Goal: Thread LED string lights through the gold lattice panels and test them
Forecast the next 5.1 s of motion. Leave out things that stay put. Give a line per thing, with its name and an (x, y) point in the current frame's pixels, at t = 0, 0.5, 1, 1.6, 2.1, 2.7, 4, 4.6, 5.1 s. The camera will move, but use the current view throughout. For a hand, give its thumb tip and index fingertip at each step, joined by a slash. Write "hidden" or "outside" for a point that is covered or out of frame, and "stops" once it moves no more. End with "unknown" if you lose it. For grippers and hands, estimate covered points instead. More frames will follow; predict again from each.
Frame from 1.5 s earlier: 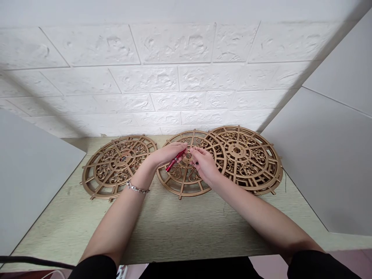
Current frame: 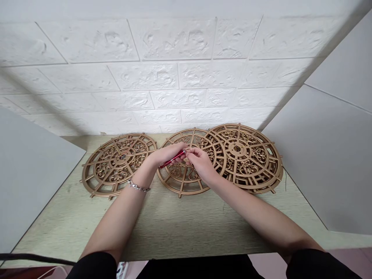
red cylindrical battery tester: (173, 160) (173, 160) (171, 155) (173, 152) (176, 151) (177, 151) (174, 151) (166, 147) (153, 145)
left hand: (188, 148)/(182, 157) (191, 152)/(182, 157) (180, 141)/(175, 144) (176, 139)/(172, 141) (178, 140)/(174, 141) (177, 140)/(173, 141) (174, 129)/(178, 137) (173, 149)/(174, 149) (167, 148)/(167, 149)
right hand: (185, 155)/(185, 156) (186, 154)/(185, 155) (186, 152)/(186, 158) (176, 167)/(178, 171) (179, 165)/(182, 167) (181, 163)/(184, 165) (182, 159)/(186, 157) (192, 164)/(193, 166) (192, 160)/(197, 164)

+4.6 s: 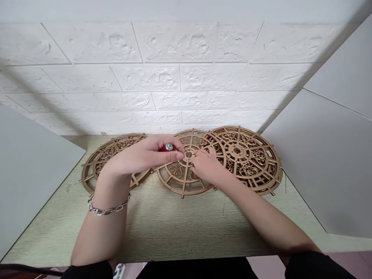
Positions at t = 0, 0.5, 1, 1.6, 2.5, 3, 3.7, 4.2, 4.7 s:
red cylindrical battery tester: (168, 148) (155, 145) (112, 126) (89, 126) (102, 127) (118, 129) (165, 150) (174, 150) (178, 150)
round gold lattice panel with green LEDs: (189, 160) (191, 157) (247, 152) (241, 151) stops
round gold lattice panel with blue LEDs: (120, 161) (120, 161) (120, 161) (120, 161) (114, 162) (135, 153) (189, 172) stops
left hand: (175, 150)/(176, 149) (169, 148)/(169, 150) (127, 125)/(127, 130) (105, 128)/(104, 131) (119, 128)/(117, 134) (134, 129)/(134, 133) (169, 158)/(167, 160) (182, 156)/(177, 159) (185, 156)/(180, 159)
right hand: (193, 165)/(194, 167) (193, 161)/(197, 165) (247, 152)/(247, 159) (170, 157)/(163, 158) (133, 159)/(139, 163) (170, 155)/(173, 159) (240, 173)/(230, 171) (203, 154)/(200, 153) (192, 160)/(190, 166)

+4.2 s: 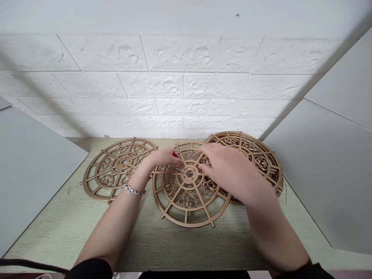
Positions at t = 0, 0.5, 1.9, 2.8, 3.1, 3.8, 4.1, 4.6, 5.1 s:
red cylindrical battery tester: (175, 155) (179, 155) (172, 153) (180, 144) (168, 137) (163, 144) (166, 148) (163, 146) (177, 153)
left hand: (183, 162)/(178, 165) (186, 162)/(181, 165) (185, 159)/(189, 159) (194, 149)/(193, 146) (186, 140)/(184, 139) (183, 137)/(180, 127) (186, 138)/(183, 135) (179, 130)/(178, 137) (183, 134)/(183, 151)
right hand: (204, 161)/(201, 159) (193, 166)/(191, 172) (187, 150)/(189, 158) (193, 139)/(193, 146) (191, 139)/(194, 148) (183, 142)/(180, 148) (185, 141)/(185, 147) (192, 138)/(190, 141) (189, 142)/(190, 145)

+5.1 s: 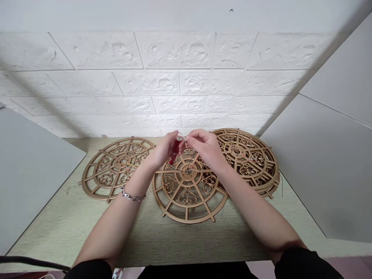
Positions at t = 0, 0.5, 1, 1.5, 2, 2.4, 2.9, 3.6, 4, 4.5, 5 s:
red cylindrical battery tester: (175, 150) (176, 152) (176, 153) (174, 155) (167, 150) (165, 148) (173, 154) (172, 154) stops
left hand: (180, 131)/(180, 148) (181, 133)/(180, 149) (182, 136)/(179, 151) (184, 142)/(179, 153) (173, 134)/(167, 141) (166, 132)/(162, 138) (177, 139)/(173, 144) (173, 139)/(168, 143) stops
right hand: (186, 139)/(187, 142) (185, 144)/(184, 149) (186, 146)/(183, 151) (185, 146)/(184, 151) (188, 143)/(187, 135) (190, 153)/(198, 162) (194, 158)/(200, 164) (179, 174)/(180, 176) (177, 168)/(181, 169) (179, 166)/(181, 167) (181, 162)/(181, 164)

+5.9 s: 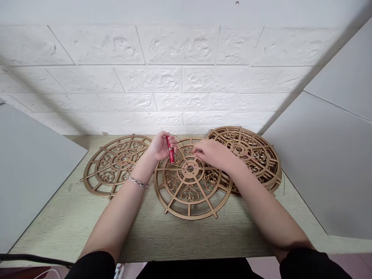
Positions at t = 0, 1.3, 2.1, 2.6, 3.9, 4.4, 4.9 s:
right hand: (196, 153)/(196, 157) (190, 170)/(186, 173) (181, 162)/(179, 164) (177, 160)/(178, 163) (182, 161)/(186, 163) (187, 156)/(186, 157) (175, 200)/(190, 208)

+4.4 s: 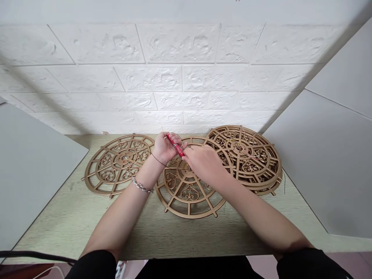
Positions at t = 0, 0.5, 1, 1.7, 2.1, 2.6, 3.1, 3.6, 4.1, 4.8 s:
red cylindrical battery tester: (176, 146) (179, 148) (172, 148) (169, 151) (170, 149) (173, 148) (176, 147) stops
right hand: (187, 155)/(187, 156) (175, 198)/(191, 206) (194, 150)/(195, 155) (184, 164)/(186, 170) (190, 140)/(190, 144) (182, 153)/(183, 158) (181, 166)/(185, 168) (183, 161)/(188, 163) (190, 160)/(191, 165) (187, 158)/(190, 161)

